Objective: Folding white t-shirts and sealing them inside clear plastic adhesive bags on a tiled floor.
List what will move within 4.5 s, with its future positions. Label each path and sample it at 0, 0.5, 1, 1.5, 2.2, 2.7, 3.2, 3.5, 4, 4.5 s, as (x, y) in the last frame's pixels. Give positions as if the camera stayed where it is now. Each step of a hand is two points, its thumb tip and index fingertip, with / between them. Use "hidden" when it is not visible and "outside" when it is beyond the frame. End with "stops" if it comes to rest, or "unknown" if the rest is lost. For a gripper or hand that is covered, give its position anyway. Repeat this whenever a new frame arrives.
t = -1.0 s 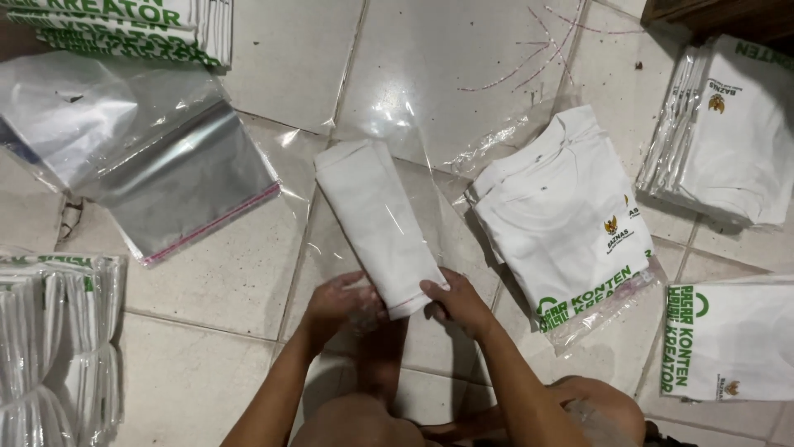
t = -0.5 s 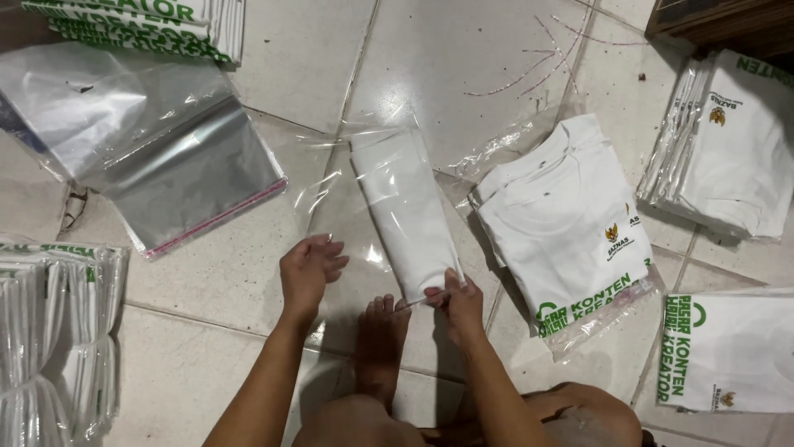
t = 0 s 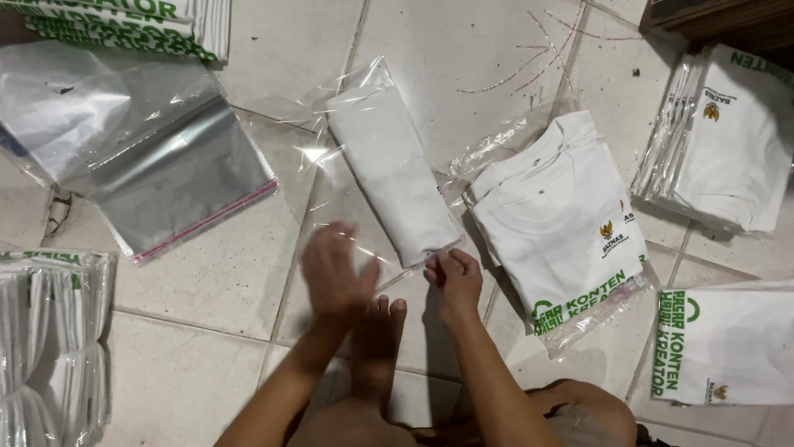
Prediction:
folded white t-shirt with green print: (393, 174) (388, 178) (367, 186) (356, 179) (352, 193) (353, 196) (357, 182) (356, 180) (354, 233) (362, 226)
clear plastic adhesive bag: (375, 180) (368, 191) (355, 183) (337, 164) (349, 185) (349, 189) (354, 175) (357, 185) (353, 229) (361, 218)
left hand: (374, 253)/(353, 229) (390, 287)/(392, 262) (360, 276)/(364, 272) (368, 246)/(375, 238) (307, 232)/(293, 234) (298, 258)/(303, 259) (290, 236)/(299, 240) (298, 256)/(305, 253) (223, 178)/(231, 171) (290, 168)/(284, 173)
right hand: (443, 252)/(452, 253) (408, 268)/(417, 254) (346, 273)/(346, 265) (286, 189)/(276, 157) (412, 308)/(420, 310) (453, 216)/(441, 232) (443, 217)/(439, 233) (451, 230)/(445, 244) (494, 150)/(474, 146) (420, 186)/(431, 178)

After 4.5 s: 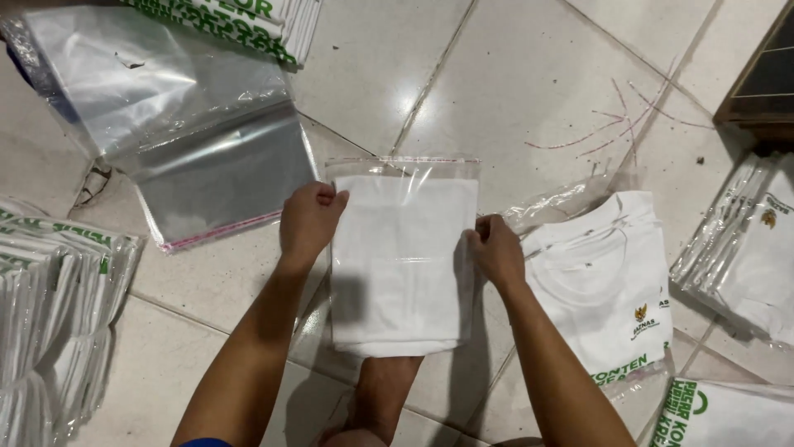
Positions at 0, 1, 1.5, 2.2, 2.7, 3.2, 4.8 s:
folded white t-shirt with green print: (402, 263) (406, 243) (401, 242) (405, 255) (408, 246) (411, 248) hidden
clear plastic adhesive bag: (402, 255) (405, 235) (401, 236) (405, 246) (408, 241) (411, 246) hidden
thin pink adhesive liner strip: (404, 160) (412, 156) (477, 130) hidden hidden hidden hidden
left hand: (344, 193)/(334, 193) (336, 171)/(341, 185) (333, 166)/(342, 167) (339, 162)/(338, 158) (340, 164)/(343, 158) (339, 176)/(347, 170) (437, 311)/(442, 287)
right hand: (468, 233)/(478, 226) (359, 155)/(358, 165) (528, 94)/(523, 100) (487, 168)/(492, 172) (478, 166)/(479, 160) (484, 179)/(475, 171) outside

